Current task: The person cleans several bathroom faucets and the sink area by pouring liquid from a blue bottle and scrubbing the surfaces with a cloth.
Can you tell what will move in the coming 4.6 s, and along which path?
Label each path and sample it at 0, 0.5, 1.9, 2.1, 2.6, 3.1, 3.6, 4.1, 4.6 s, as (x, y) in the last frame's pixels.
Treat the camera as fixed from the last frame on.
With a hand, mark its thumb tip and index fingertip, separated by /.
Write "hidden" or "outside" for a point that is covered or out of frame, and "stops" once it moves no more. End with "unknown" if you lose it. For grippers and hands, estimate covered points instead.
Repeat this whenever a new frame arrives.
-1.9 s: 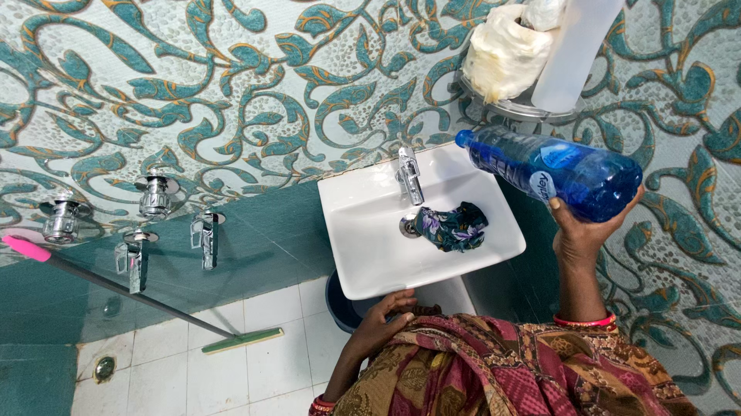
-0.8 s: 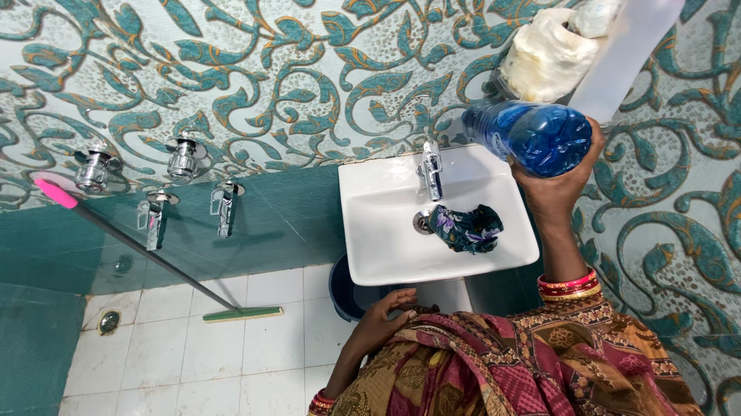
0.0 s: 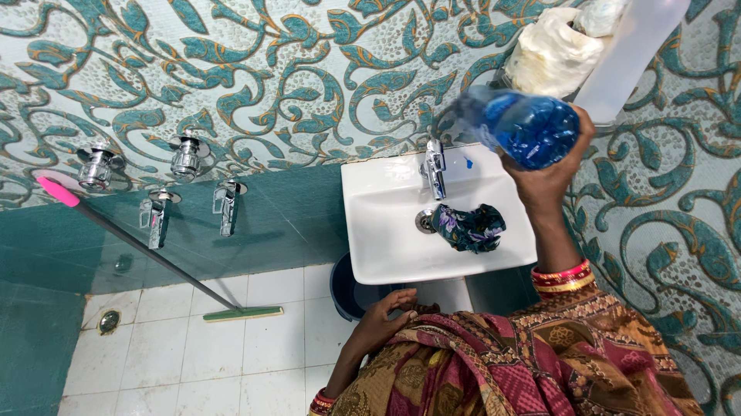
blue plastic bottle: (521, 126) (468, 156) (514, 196) (507, 212) (416, 245) (355, 156) (359, 133) (353, 140) (353, 140)
dark floral cloth: (469, 228) (469, 228) (469, 228) (469, 228) (469, 228) (461, 221) (482, 177) (476, 193) (457, 216)
left hand: (415, 314)/(415, 290) (417, 314)/(417, 291) (443, 306)/(438, 271) (473, 295)/(453, 238) (442, 270)/(423, 248) (381, 177)/(338, 154) (384, 161)/(336, 139) (434, 197)/(421, 171) (452, 171)/(447, 159)
right hand: (497, 149)/(568, 113) (467, 180)/(518, 129) (571, 235)/(552, 212) (564, 255)/(532, 236) (467, 279)/(443, 291) (457, 245)/(458, 224) (487, 199)/(491, 189) (481, 213)/(486, 204) (453, 208)/(451, 204)

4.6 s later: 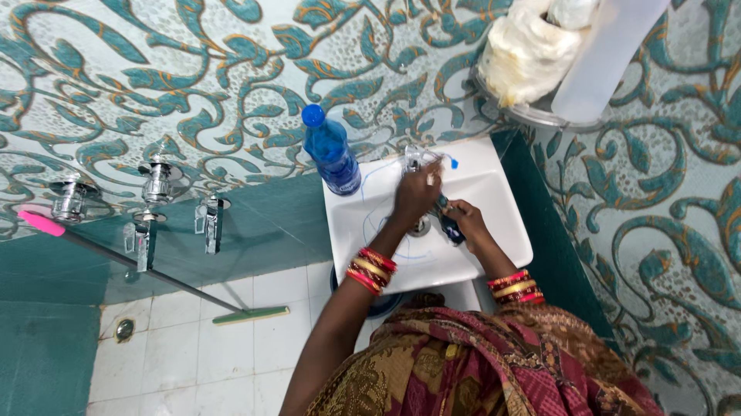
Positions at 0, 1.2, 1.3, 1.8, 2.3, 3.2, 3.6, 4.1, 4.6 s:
dark floral cloth: (449, 222) (480, 205) (484, 186) (471, 155) (447, 156) (435, 163) (455, 153) (476, 155) (396, 248)
left hand: (441, 176)/(435, 163) (432, 173)/(418, 139) (430, 178)/(417, 143) (378, 272)/(373, 252) (375, 270)/(371, 258) (379, 268)/(375, 264) (383, 268)/(380, 266) (378, 265)/(375, 264) (374, 256)/(369, 246)
right hand: (446, 212)/(444, 208) (489, 203)/(485, 194) (494, 188)/(495, 175) (466, 162)/(470, 149) (441, 166)/(440, 170) (438, 184)/(431, 168) (457, 176)/(447, 160) (471, 177)/(471, 153) (402, 267)/(394, 257)

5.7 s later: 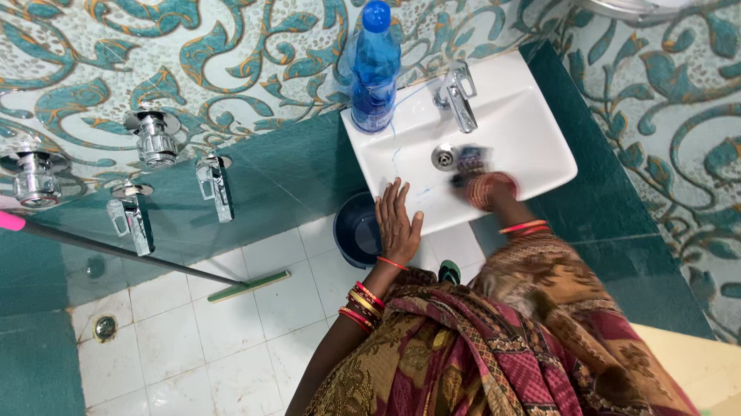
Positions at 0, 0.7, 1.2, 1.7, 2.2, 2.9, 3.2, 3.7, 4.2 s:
dark floral cloth: (469, 165) (446, 199) (551, 172) (487, 166) (376, 179) (491, 146) (400, 201) (411, 175) (433, 157)
left hand: (420, 213)/(405, 184) (393, 221)/(388, 200) (363, 225)/(362, 208) (360, 239)/(365, 225) (351, 253)/(354, 241) (361, 249)/(366, 240) (370, 247)/(374, 238) (372, 248)/(374, 238) (374, 184)/(359, 166)
right hand: (449, 191)/(446, 174) (446, 215)/(444, 210) (552, 194)/(546, 177) (487, 186)/(482, 169) (387, 200)/(377, 171) (487, 172)/(482, 148) (412, 210)/(400, 193) (412, 213)/(401, 191) (441, 181)/(439, 175)

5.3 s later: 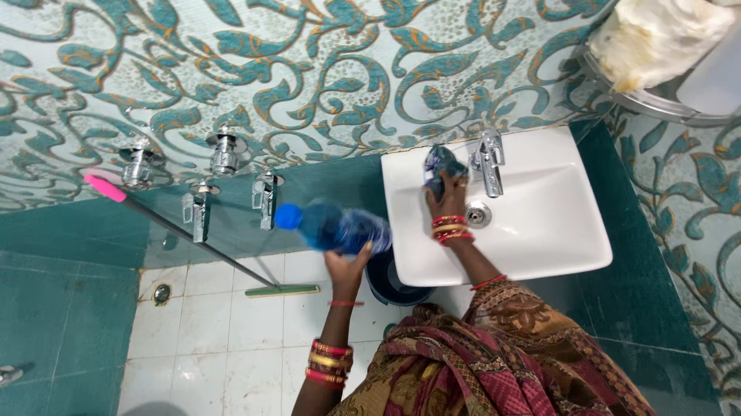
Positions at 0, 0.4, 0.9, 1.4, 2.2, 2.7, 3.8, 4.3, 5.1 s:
blue plastic bottle: (336, 229) (324, 297) (327, 303) (311, 298) (324, 295) (337, 294) (311, 305) (312, 288) (396, 181)
dark floral cloth: (441, 168) (398, 190) (407, 172) (438, 169) (440, 178) (434, 236) (426, 158) (402, 218) (500, 224)
left hand: (370, 245)/(347, 233) (359, 305)/(327, 291) (365, 312)/(349, 299) (350, 308)/(332, 295) (360, 309)/(341, 295) (369, 305)/(347, 290) (352, 319)/(334, 305) (354, 304)/(336, 294) (410, 195)/(367, 174)
right hand: (429, 192)/(444, 172) (408, 209)/(407, 192) (418, 180)/(399, 167) (445, 180)/(443, 160) (434, 198)/(430, 174) (440, 246)/(433, 230) (414, 198)/(414, 173) (403, 231)/(408, 227) (494, 250)/(484, 243)

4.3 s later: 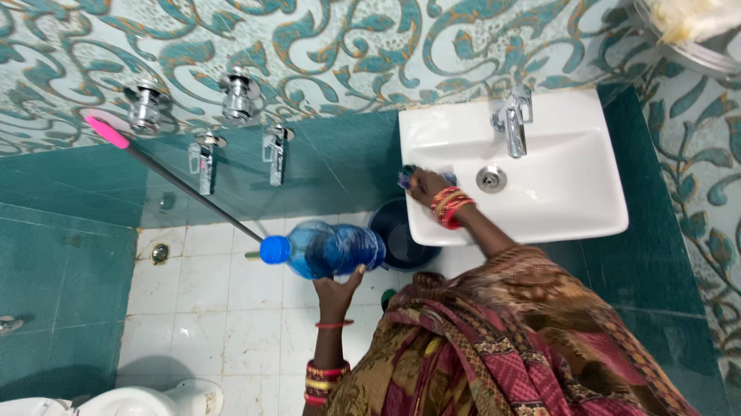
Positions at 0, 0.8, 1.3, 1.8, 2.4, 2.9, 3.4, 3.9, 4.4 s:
blue plastic bottle: (326, 250) (422, 133) (446, 108) (429, 114) (440, 92) (441, 100) stops
dark floral cloth: (413, 179) (515, 189) (539, 95) (520, 115) (550, 102) (522, 166) (447, 227) (495, 228) (531, 161)
left hand: (363, 266)/(345, 255) (427, 154)/(381, 129) (437, 147)/(398, 111) (425, 152)/(384, 117) (432, 137)/(387, 103) (419, 198)/(395, 170) (419, 206)/(417, 179) (469, 236)/(464, 236) (471, 240)/(462, 238)
right hand: (414, 193)/(419, 189) (506, 215)/(496, 208) (548, 112)/(561, 90) (526, 121)/(512, 107) (555, 130)/(552, 102) (537, 179)/(533, 162) (454, 247)/(445, 233) (497, 238)/(499, 230) (532, 161)/(547, 144)

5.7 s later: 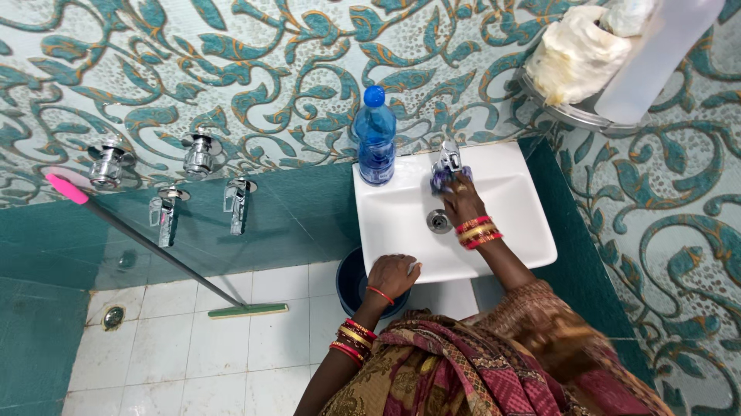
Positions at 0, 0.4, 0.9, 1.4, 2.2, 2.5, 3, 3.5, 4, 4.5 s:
dark floral cloth: (447, 179) (443, 155) (445, 149) (439, 155) (442, 188) (445, 169) (498, 163) (482, 157) (472, 204) (410, 261)
left hand: (419, 264)/(412, 263) (420, 266)/(413, 265) (422, 266)/(414, 265) (414, 267)/(407, 267) (413, 266)/(407, 265) (412, 266)/(406, 266) (411, 265)/(405, 266) (410, 265)/(404, 267) (410, 265)/(405, 265) (406, 255)/(395, 231)
right hand: (447, 200)/(441, 193) (449, 171)/(442, 159) (446, 150)/(452, 135) (447, 144)/(443, 137) (454, 203)/(443, 194) (451, 169)/(453, 162) (500, 168)/(514, 151) (486, 170)/(485, 153) (454, 233)/(469, 200) (426, 274)/(417, 260)

